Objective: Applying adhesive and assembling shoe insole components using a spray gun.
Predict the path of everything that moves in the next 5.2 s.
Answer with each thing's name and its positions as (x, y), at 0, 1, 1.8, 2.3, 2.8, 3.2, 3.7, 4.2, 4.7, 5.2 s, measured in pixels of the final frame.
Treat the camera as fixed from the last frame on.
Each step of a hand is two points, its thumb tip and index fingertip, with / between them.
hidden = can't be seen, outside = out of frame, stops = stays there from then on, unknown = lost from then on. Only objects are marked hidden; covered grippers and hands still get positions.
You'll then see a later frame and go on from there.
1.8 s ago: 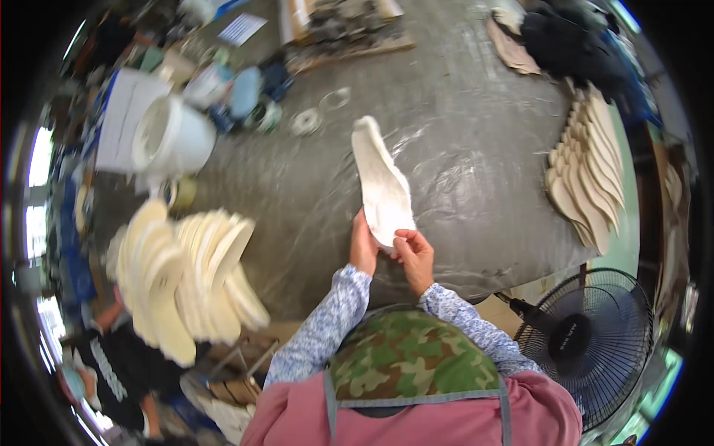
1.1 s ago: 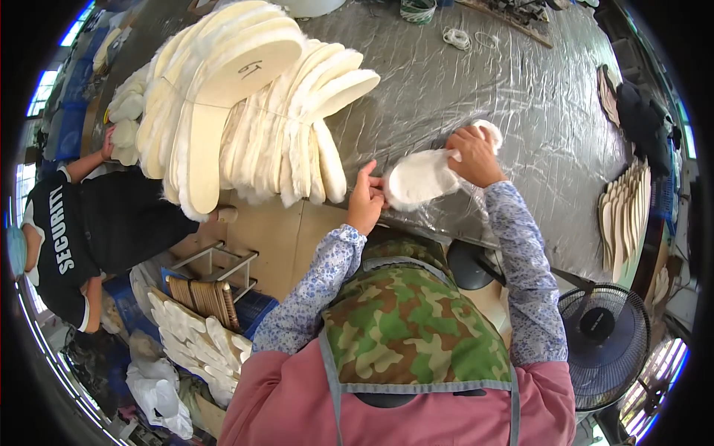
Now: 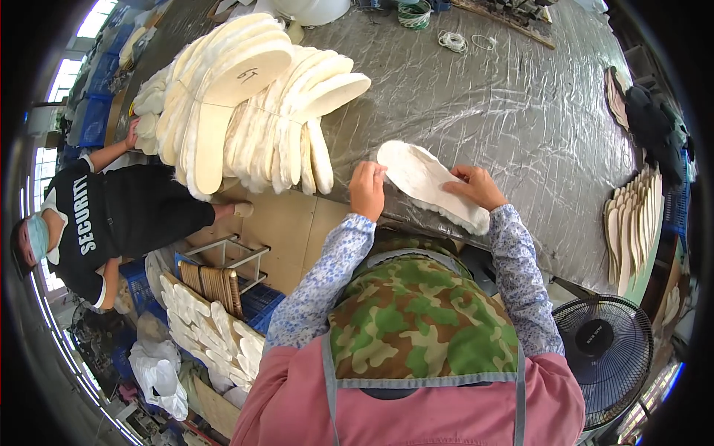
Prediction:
white fleece insole: (433, 185) (442, 173) stops
left hand: (380, 174)/(381, 173) (307, 251)/(318, 226) (335, 272)/(335, 234) (369, 313)/(377, 279) (393, 343)/(417, 310) (398, 339)/(422, 316) (370, 321)/(389, 300) (383, 323)/(400, 310) (360, 307)/(370, 300) (310, 300)/(332, 276)
right hand: (446, 187)/(452, 177) (315, 242)/(309, 232) (348, 277)/(344, 269) (396, 293)/(395, 294) (416, 319)/(422, 317) (607, 260)/(616, 258) (490, 292)/(493, 287) (460, 309)/(459, 310) (362, 303)/(360, 296) (325, 277)/(323, 276)

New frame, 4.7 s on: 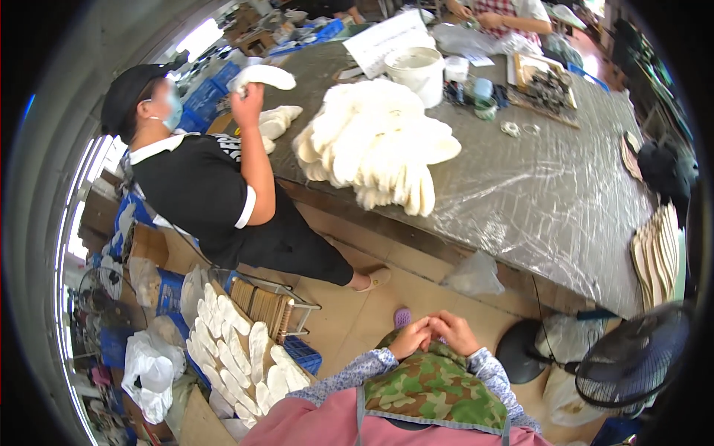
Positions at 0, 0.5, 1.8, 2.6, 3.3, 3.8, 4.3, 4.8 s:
left hand: (431, 328)/(440, 325) (392, 307)/(411, 296) (357, 291)/(369, 282) (343, 269)/(351, 262) (322, 244)/(329, 238) (324, 247)/(332, 241) (335, 253)/(344, 248) (344, 257)/(352, 251)
right hand: (436, 321)/(432, 319) (407, 294)/(403, 296) (358, 282)/(355, 284) (402, 266)/(401, 259) (377, 256)/(379, 251) (386, 260)/(382, 261) (404, 278)/(409, 271) (416, 270)/(420, 272)

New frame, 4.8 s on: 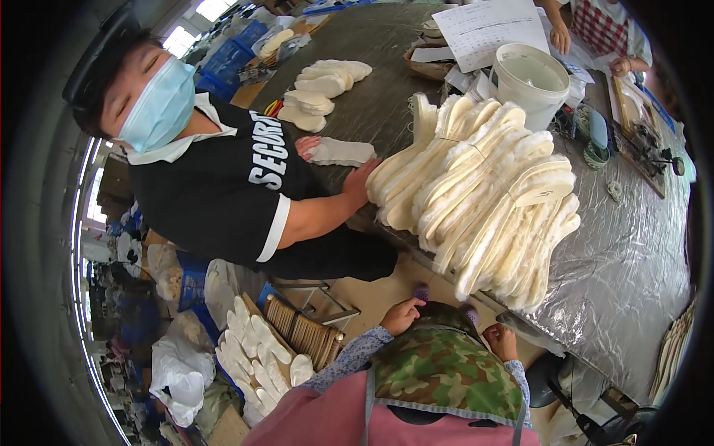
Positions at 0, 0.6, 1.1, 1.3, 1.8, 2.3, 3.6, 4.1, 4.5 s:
left hand: (413, 313)/(422, 304) (426, 317)/(435, 311) (449, 321)/(459, 321) (453, 326)/(463, 323) (460, 292)/(434, 266) (449, 291)/(427, 263) (451, 286)/(427, 259) (443, 280)/(421, 253) (420, 320)/(405, 301)
right hand: (487, 332)/(489, 332) (494, 351)/(499, 343) (512, 336)/(514, 325) (512, 342)/(515, 330) (496, 352)/(496, 339) (483, 350)/(482, 337) (489, 323)/(489, 307) (469, 347)/(468, 334) (479, 349)/(474, 345)

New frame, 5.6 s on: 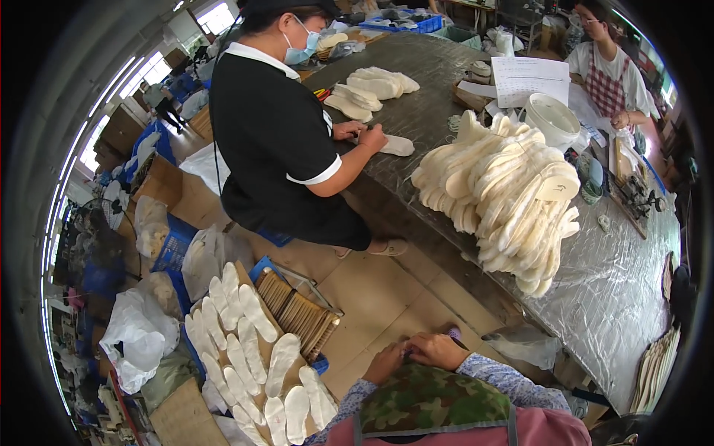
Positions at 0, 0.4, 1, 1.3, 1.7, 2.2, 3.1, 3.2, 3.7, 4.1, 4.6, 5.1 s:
left hand: (402, 355)/(403, 344) (406, 348)/(404, 342) (427, 331)/(431, 321) (428, 327)/(433, 315) (433, 320)/(438, 308) (414, 288)/(422, 278) (422, 334)/(416, 323) (422, 351)/(416, 340) (382, 385)/(379, 372) (369, 382)/(363, 368) (350, 285)/(348, 281) (375, 161)/(377, 155)
right hand: (413, 356)/(410, 347) (415, 345)/(410, 339) (435, 323)/(434, 315) (442, 315)/(443, 299) (450, 313)/(448, 297) (426, 287)/(425, 273) (416, 324)/(422, 323) (421, 343)/(426, 340) (366, 330)/(365, 325) (360, 133)/(366, 121) (413, 91)/(434, 93) (380, 110)/(392, 91)

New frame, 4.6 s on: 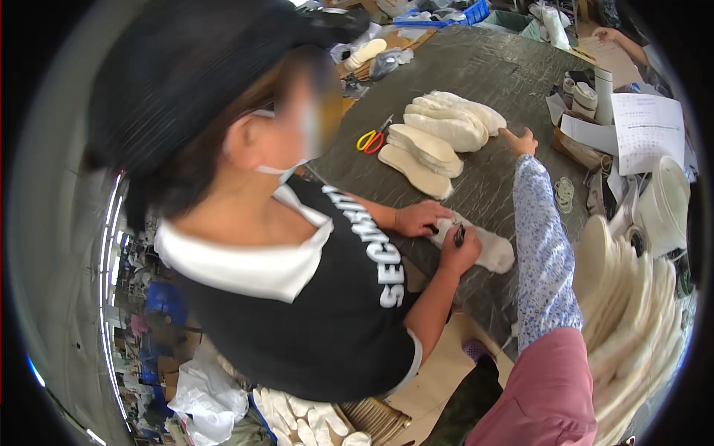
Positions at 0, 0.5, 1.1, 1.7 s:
small stack of cream insoles: (422, 159) (422, 159) (422, 159) (369, 146)
bunch of fleece-lined insoles: (448, 123) (438, 124) (395, 117) (395, 115)
left hand: (424, 405)/(422, 396) (459, 256)/(462, 249) (442, 232)/(442, 231) (442, 246)/(448, 236)
right hand: (498, 131)/(524, 129) (455, 160)/(468, 127) (403, 154)/(406, 140) (388, 161)/(383, 151)

